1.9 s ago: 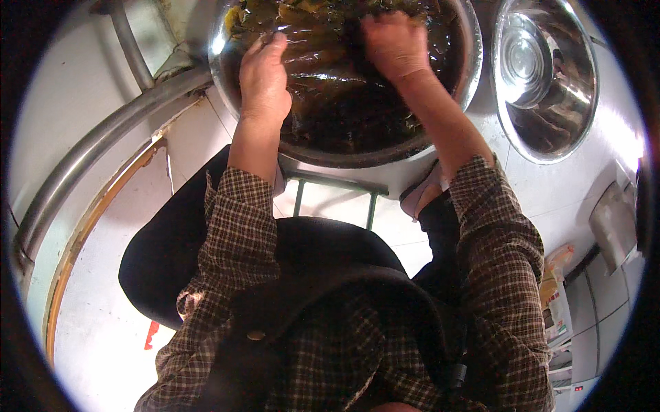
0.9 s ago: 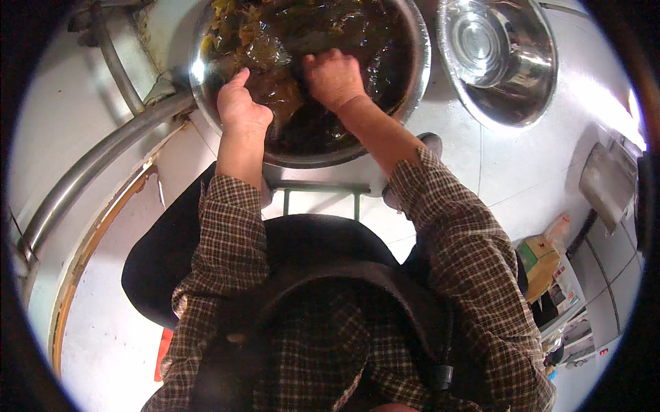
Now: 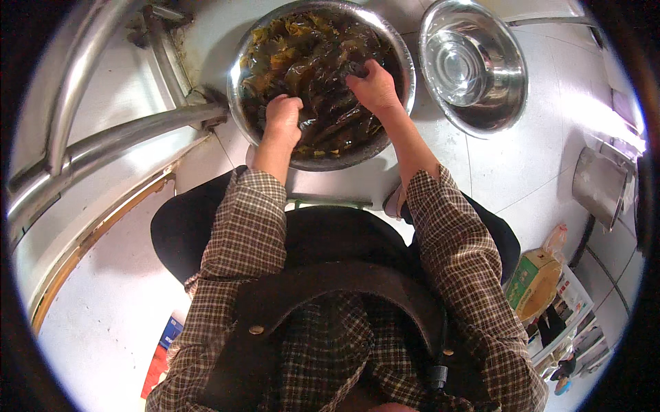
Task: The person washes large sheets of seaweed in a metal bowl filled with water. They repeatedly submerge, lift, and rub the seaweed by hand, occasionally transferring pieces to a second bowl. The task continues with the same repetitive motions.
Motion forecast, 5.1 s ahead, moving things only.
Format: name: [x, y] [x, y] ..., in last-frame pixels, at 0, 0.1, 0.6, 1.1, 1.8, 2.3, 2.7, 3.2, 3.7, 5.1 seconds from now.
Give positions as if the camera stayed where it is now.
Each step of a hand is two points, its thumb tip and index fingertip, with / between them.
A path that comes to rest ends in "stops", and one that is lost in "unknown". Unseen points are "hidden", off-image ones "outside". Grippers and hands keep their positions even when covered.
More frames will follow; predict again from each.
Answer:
large brown seaweed sheet: [328, 101] [321, 103] [340, 106] [331, 107] [318, 116] [318, 109] [299, 99] [279, 101] [309, 114] [337, 60]
steel wool scrubber: [354, 72] [336, 69] [359, 70] hidden hidden hidden hidden hidden hidden [400, 73]
left hand: [301, 102]/[301, 94] [306, 103]/[304, 91] [321, 111]/[311, 109] [307, 104]/[299, 102] [306, 114]/[292, 108] [302, 105]/[299, 98] [278, 72]/[256, 59] [253, 45]/[232, 45] [297, 56]/[290, 61] outside
right hand: [345, 79]/[355, 73] [328, 79]/[338, 70] [356, 76]/[360, 69] [356, 84]/[359, 81] [343, 100]/[348, 92] [343, 108]/[337, 91] [345, 114]/[338, 95] [331, 103]/[329, 89] [325, 91]/[330, 82] [390, 80]/[397, 38]

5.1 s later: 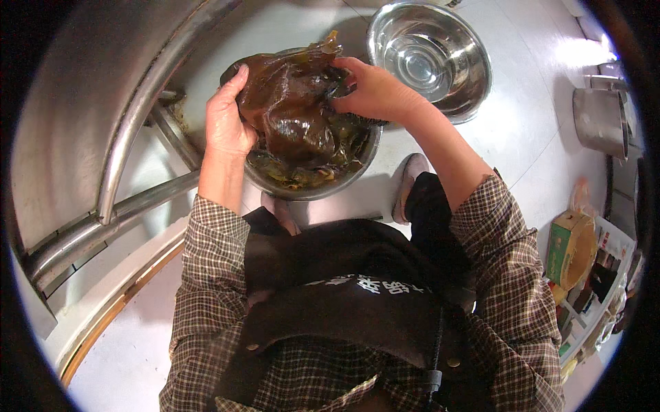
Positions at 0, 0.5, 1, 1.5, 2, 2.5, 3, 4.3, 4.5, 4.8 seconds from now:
large brown seaweed sheet: [291, 103] [276, 121] [287, 92] [296, 86] [274, 73] [292, 91] [305, 138] [298, 147] [304, 161] [295, 147]
steel wool scrubber: [345, 95] [334, 113] [344, 102] [349, 76] [357, 104] [355, 87] [351, 126] [312, 107] [281, 136] [315, 105]
left hand: [242, 67]/[259, 62] [234, 71]/[271, 63] [255, 72]/[257, 58] [285, 93]/[288, 86] [241, 83]/[260, 65] [250, 91]/[253, 87] [275, 131]/[264, 138] [274, 147]/[271, 154] [275, 143]/[269, 156] [259, 145]/[261, 149]
right hand: [337, 103]/[335, 66] [308, 104]/[297, 81] [318, 83]/[305, 74] [330, 53]/[323, 46] [327, 83]/[319, 71] [340, 62]/[330, 57] [352, 105]/[349, 104] [312, 111]/[305, 104] [288, 140]/[279, 137] [317, 105]/[312, 100]

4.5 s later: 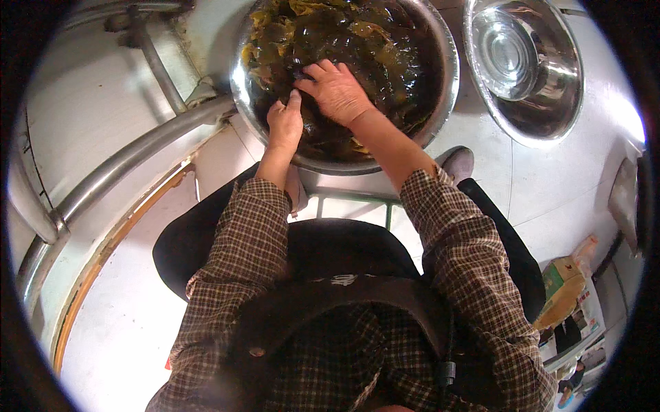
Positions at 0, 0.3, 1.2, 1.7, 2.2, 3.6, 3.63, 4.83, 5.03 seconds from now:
large brown seaweed sheet: [330, 118] [323, 97] [304, 98] [309, 114] [331, 98] [303, 101] [301, 102] [304, 73] [299, 57]
steel wool scrubber: [307, 80] [364, 51] [324, 89] [310, 91] [344, 85] [310, 73] [303, 77] [391, 105] [412, 82]
left hand: [296, 88]/[286, 100] [275, 85]/[277, 89] [271, 76]/[278, 73] [283, 86]/[288, 87] [313, 49]/[299, 27] [278, 56]/[278, 60] [283, 57]/[282, 61] [236, 12]/[233, 2] [201, 10]/[197, 2]
right hand: [316, 88]/[303, 80] [366, 52]/[361, 43] [329, 97]/[320, 86] [322, 97]/[307, 85] [350, 89]/[342, 76] [325, 79]/[320, 66] [312, 85]/[305, 71] [372, 105]/[383, 75] [399, 70]/[395, 51]

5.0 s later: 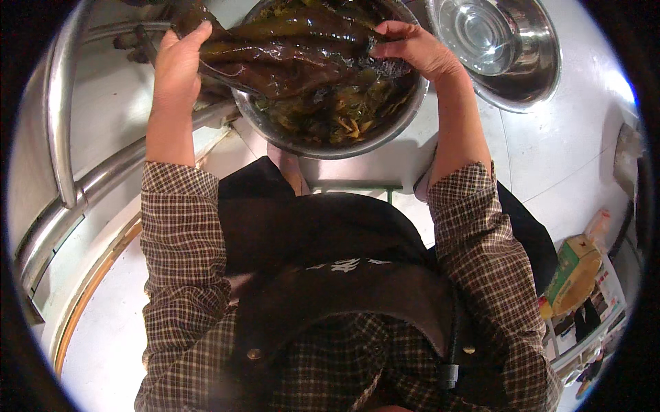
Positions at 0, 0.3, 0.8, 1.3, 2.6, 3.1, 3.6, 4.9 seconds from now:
large brown seaweed sheet: [287, 54] [290, 41] [337, 93] [308, 103] [309, 93] [304, 87] [304, 95] [308, 91]
steel wool scrubber: [387, 64] [403, 27] [378, 109] [366, 58] [335, 68] [333, 70] [317, 76] [344, 61]
left hand: [205, 21]/[201, 16] [188, 29]/[194, 26] [313, 111]/[295, 117] [279, 113]/[263, 88] [287, 87]/[269, 87] [276, 77]/[289, 82] [278, 87]/[281, 94] [266, 96]/[266, 90]
right hand: [373, 55]/[368, 40] [392, 37]/[389, 14] [380, 120]/[370, 111] [361, 64]/[361, 45] [341, 71]/[334, 58] [339, 69]/[333, 61] [320, 73]/[314, 68] [345, 59]/[345, 49]

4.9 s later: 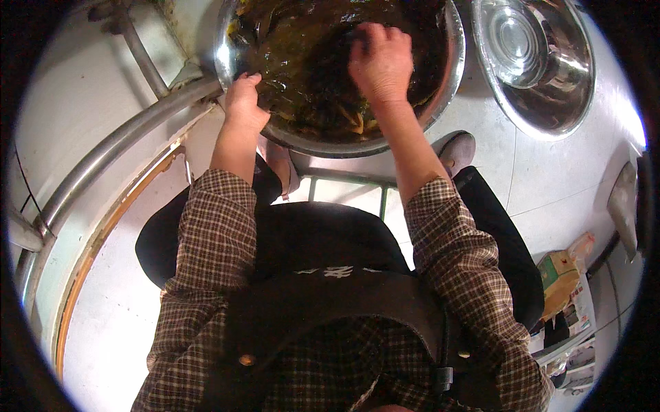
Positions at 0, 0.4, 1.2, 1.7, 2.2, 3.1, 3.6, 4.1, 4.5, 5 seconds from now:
large brown seaweed sheet: [309, 72] [303, 60] [329, 36] [347, 40] [328, 66] [333, 72] [344, 66] [362, 63] [356, 68] [351, 44]
steel wool scrubber: [359, 43] [344, 42] [370, 31] [401, 11] [354, 28] [349, 41] [364, 16] [481, 12] [523, 73] [523, 73]
left hand: [258, 72]/[259, 64] [245, 77]/[251, 65] [290, 55]/[275, 31] [354, 20]/[360, 14] [322, 66]/[332, 57] [318, 67]/[330, 54] [335, 78]/[328, 64] [343, 79]/[358, 69] [336, 79]/[347, 60] [324, 62]/[338, 26]
right hand: [360, 42]/[362, 29] [347, 44]/[343, 41] [364, 34]/[372, 24] [390, 13]/[401, 1] [343, 33]/[352, 20] [348, 45]/[357, 38] [359, 20]/[368, 10] [462, 19]/outside [382, 66]/[360, 44] [401, 84]/[311, 15]

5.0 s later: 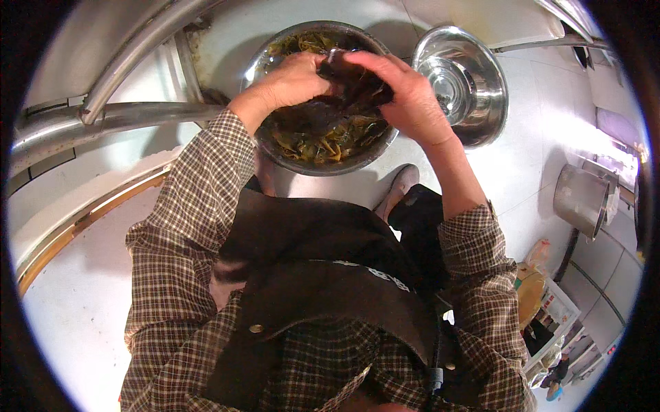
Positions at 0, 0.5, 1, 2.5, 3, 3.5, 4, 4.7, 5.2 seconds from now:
large brown seaweed sheet: [351, 84] [347, 79] [382, 70] [369, 75] [396, 70] [379, 53] [371, 64] [398, 44] hidden
left hand: [337, 92]/[342, 76] [334, 52]/[350, 40] [373, 97]/[379, 54] [355, 53]/[362, 48] [373, 104]/[391, 35] [366, 95]/[367, 56] [337, 59]/[357, 70] [354, 53]/[372, 76] [371, 27]/[378, 42]
right hand: [377, 98]/[354, 62] [376, 97]/[377, 55] [368, 72]/[365, 52] [367, 76]/[365, 53] [368, 58]/[369, 51] [357, 46]/[357, 40] [347, 57]/[355, 44] [372, 52]/[377, 40] unknown

